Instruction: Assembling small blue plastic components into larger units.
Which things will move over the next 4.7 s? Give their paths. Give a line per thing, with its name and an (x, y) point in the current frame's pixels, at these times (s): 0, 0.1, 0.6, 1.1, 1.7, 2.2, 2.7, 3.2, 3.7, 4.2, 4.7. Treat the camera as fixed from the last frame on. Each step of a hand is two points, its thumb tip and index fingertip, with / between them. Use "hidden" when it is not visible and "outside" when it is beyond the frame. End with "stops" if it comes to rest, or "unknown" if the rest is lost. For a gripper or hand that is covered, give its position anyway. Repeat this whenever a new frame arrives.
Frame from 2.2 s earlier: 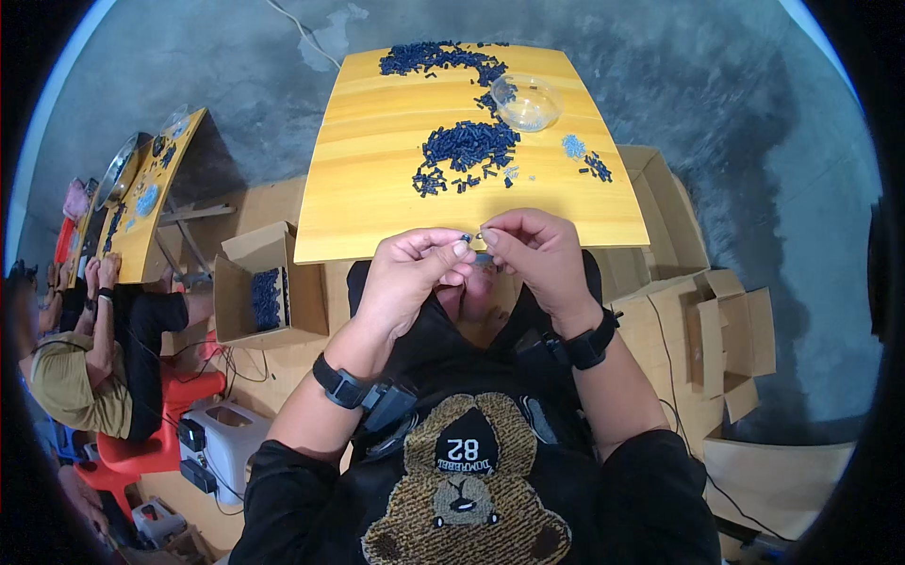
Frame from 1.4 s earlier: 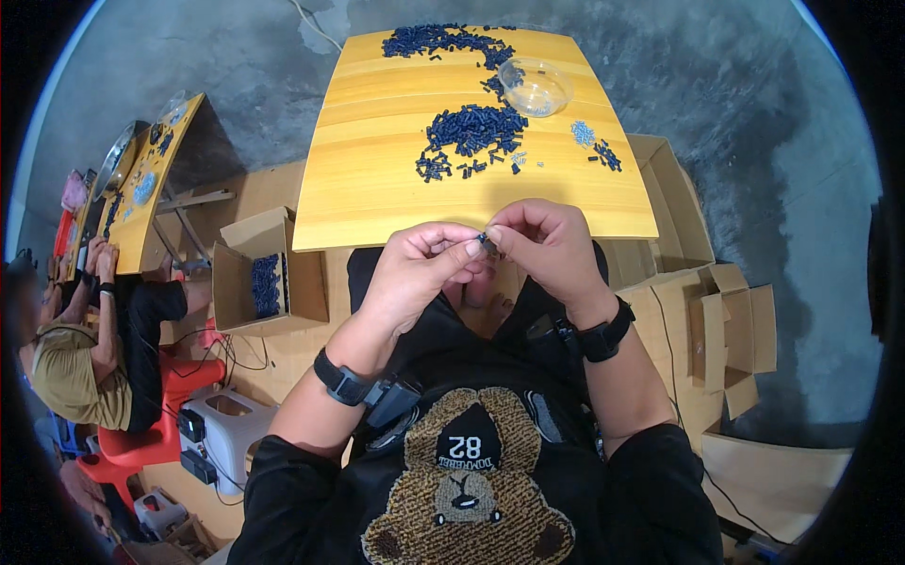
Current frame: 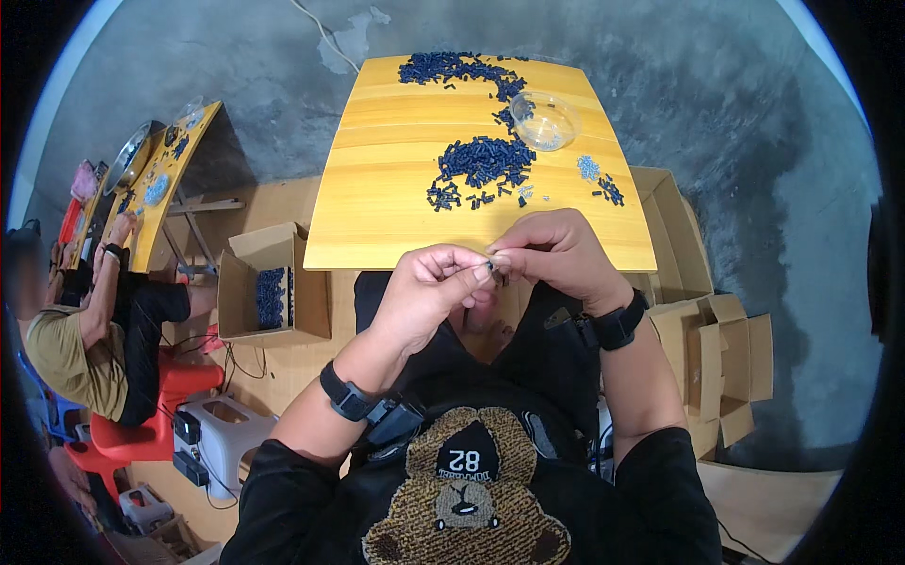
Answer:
small dark blue plastic housing: (489, 264) (489, 262) (478, 263) (473, 260) (471, 252) (471, 263) (471, 265) (481, 276) (479, 281) hidden hidden
small dark blue plastic insert: (492, 261) (493, 259) (482, 263) (474, 257) (471, 249) (471, 259) (471, 263) (482, 274) hidden hidden hidden
left hand: (484, 270)/(489, 270) (482, 263)/(489, 263) (470, 263)/(478, 263) (461, 260)/(470, 261) (461, 261)/(476, 261) (466, 269)/(476, 271) (469, 271)/(480, 270) (473, 279)/(484, 284) stops
right hand: (501, 262)/(494, 257) (501, 254)/(496, 249) (489, 257)/(486, 253) (478, 258)/(474, 249) (468, 280)/(475, 241) (475, 282)/(476, 250) (476, 286)/(476, 264) (479, 291)/(484, 276) (482, 292)/(494, 291) stops

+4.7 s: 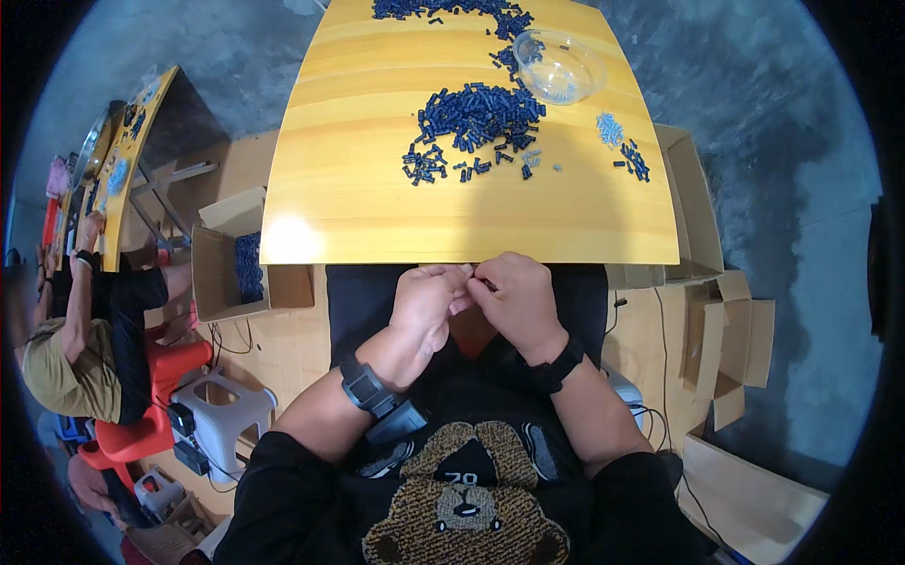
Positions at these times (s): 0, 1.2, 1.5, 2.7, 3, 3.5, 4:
left hand: (466, 266)/(473, 267) (213, 267)/(219, 266) (262, 193)/(271, 183) (417, 190)/(426, 181) stops
right hand: (474, 283)/(483, 282) (491, 281)/(500, 277) (488, 280)/(498, 278) (499, 164)/(500, 164) (502, 167)/(502, 167) (502, 168)/(502, 171) (513, 177)/(516, 177)

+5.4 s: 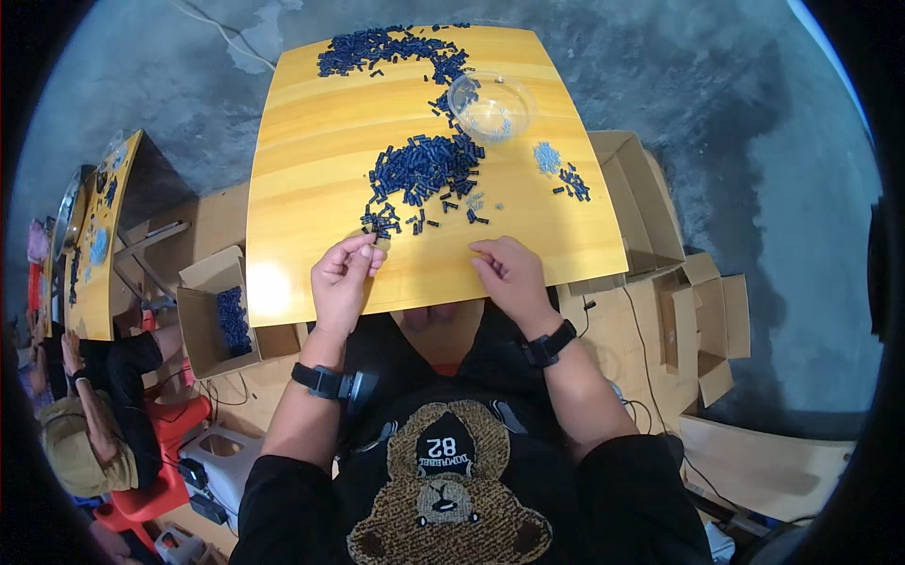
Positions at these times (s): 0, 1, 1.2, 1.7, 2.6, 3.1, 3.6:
small dark blue plastic insert: (482, 220) (460, 227) stops
right hand: (479, 264)/(479, 255) (467, 232)/(470, 230) (468, 230)/(471, 225) (493, 165)/(495, 167) (484, 164)/(490, 166) (482, 167)/(478, 151) (483, 168)/(480, 155)

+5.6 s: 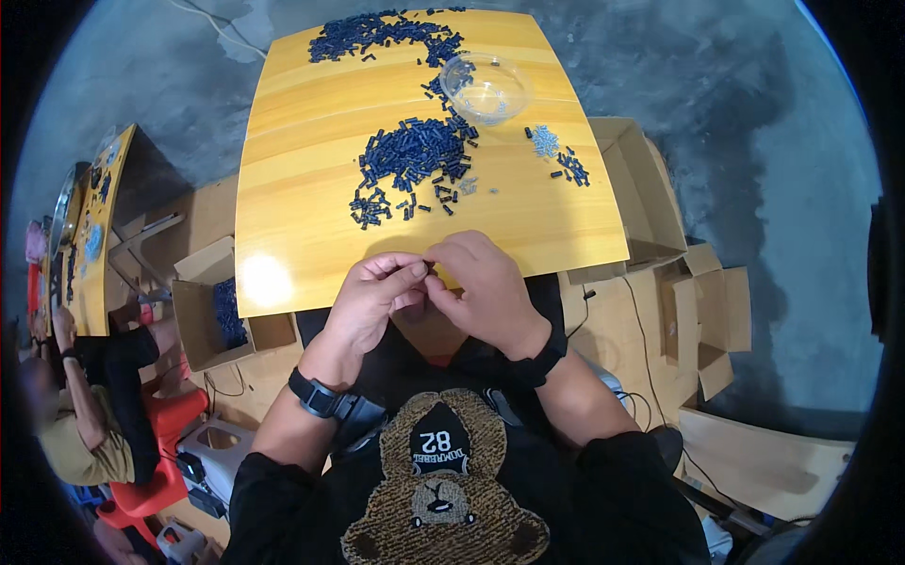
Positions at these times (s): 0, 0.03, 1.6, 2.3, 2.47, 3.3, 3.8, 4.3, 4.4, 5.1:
small dark blue plastic housing: (430, 267) (429, 267) (402, 244) (394, 243) (394, 243) (392, 242) (395, 241) (395, 242) (397, 243) (422, 269)
tiny metal spring: hidden hidden hidden hidden hidden (486, 211) (486, 212) (487, 213) (477, 217) (422, 266)
left hand: (416, 266)/(425, 262) (417, 267)/(425, 263) (391, 248)/(399, 247) (386, 250)/(394, 243) (385, 249)/(394, 242) (383, 247)/(392, 240) (386, 248)/(395, 240) (387, 248)/(396, 242) (388, 250)/(397, 244) (414, 283)/(419, 272)
right hand: (438, 278)/(438, 260) (438, 279)/(437, 260) (502, 216)/(504, 212) (480, 192)/(478, 190) (482, 194)/(482, 194) (498, 212)/(500, 210) (496, 215)/(496, 214) (496, 215)/(495, 214) (489, 220)/(487, 219) (436, 271)/(440, 266)

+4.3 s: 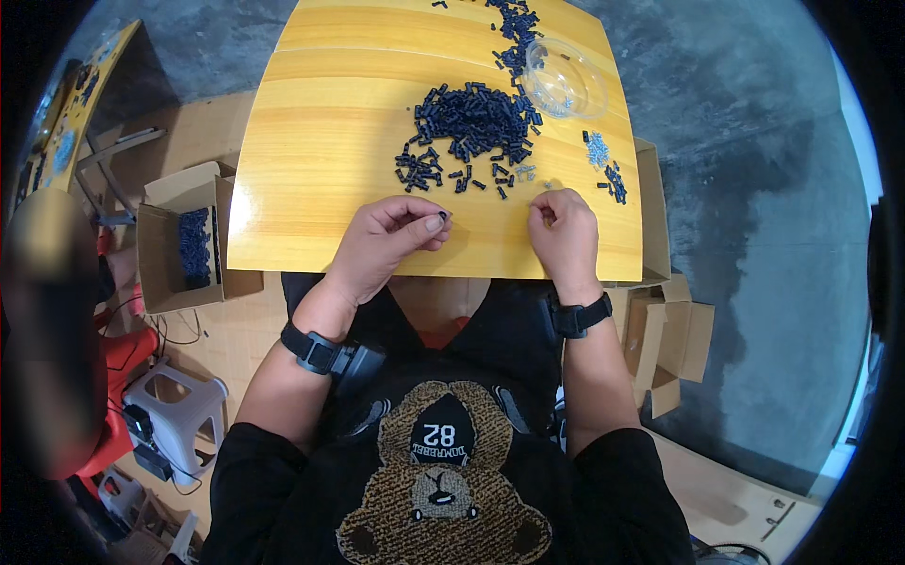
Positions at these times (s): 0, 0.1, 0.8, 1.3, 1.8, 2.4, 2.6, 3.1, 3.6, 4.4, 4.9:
small dark blue plastic housing: (443, 215) (444, 216) (467, 252) (476, 280) (485, 310) (490, 292) (483, 285) (474, 297) (477, 302) stops
tiny metal spring: (532, 205) (524, 207) (481, 253) (489, 288) hidden hidden hidden hidden hidden hidden hidden
left hand: (433, 220)/(442, 215) (434, 222)/(442, 216) (457, 266)/(462, 254) (468, 294)/(474, 282) (478, 317)/(483, 312) (480, 302)/(485, 288) (472, 293)/(484, 288) (463, 300)/(476, 296) (466, 307)/(481, 299) stops
right hand: (541, 210)/(540, 209) (536, 213)/(535, 212) (494, 261)/(500, 257) (501, 295)/(509, 287) (507, 320)/(512, 307) (516, 312)/(512, 296) (503, 321)/(509, 292) (485, 331)/(503, 307) (487, 335)/(505, 313) (484, 342)/(501, 323) (483, 340)/(501, 322)

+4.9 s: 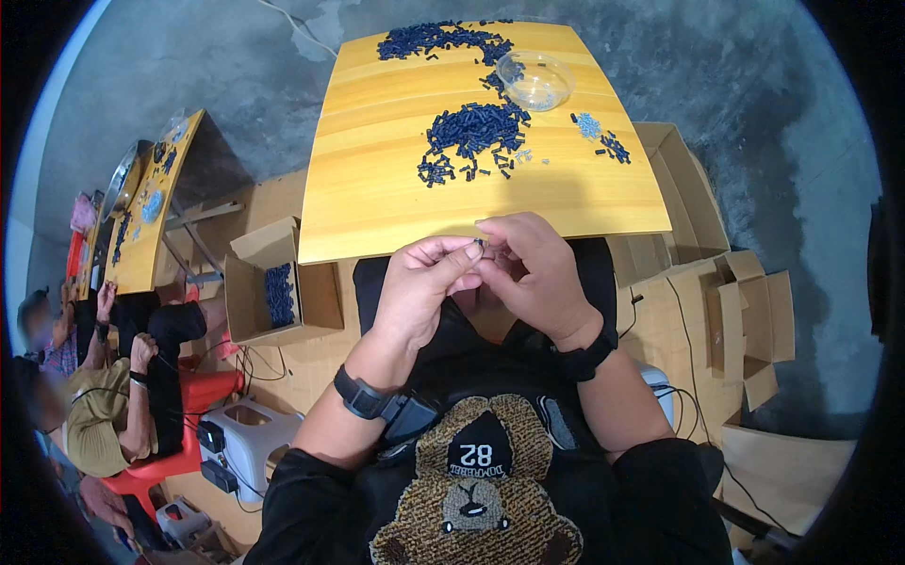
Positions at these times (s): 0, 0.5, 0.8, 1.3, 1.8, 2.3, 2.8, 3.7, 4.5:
small dark blue plastic housing: (479, 243) (480, 243) (458, 223) (447, 219) (452, 216) (465, 232) (470, 231) (481, 247) hidden
small dark blue plastic insert: (505, 174) (505, 174) (505, 174) (506, 175) (474, 218) (469, 243) (479, 247) (489, 242) (489, 245)
left hand: (471, 246)/(481, 243) (466, 244)/(476, 243) (447, 223)/(457, 226) (439, 221)/(447, 223) (445, 219)/(453, 221) (461, 234)/(466, 236) (465, 239)/(469, 231) (470, 249)/(477, 246) unknown
right hand: (486, 266)/(493, 242) (489, 262)/(490, 237) (520, 204)/(523, 192) (513, 180)/(521, 177) (489, 221)/(490, 217) (484, 251)/(489, 249) (491, 248)/(492, 244) (504, 241)/(496, 232) (501, 248)/(494, 237)

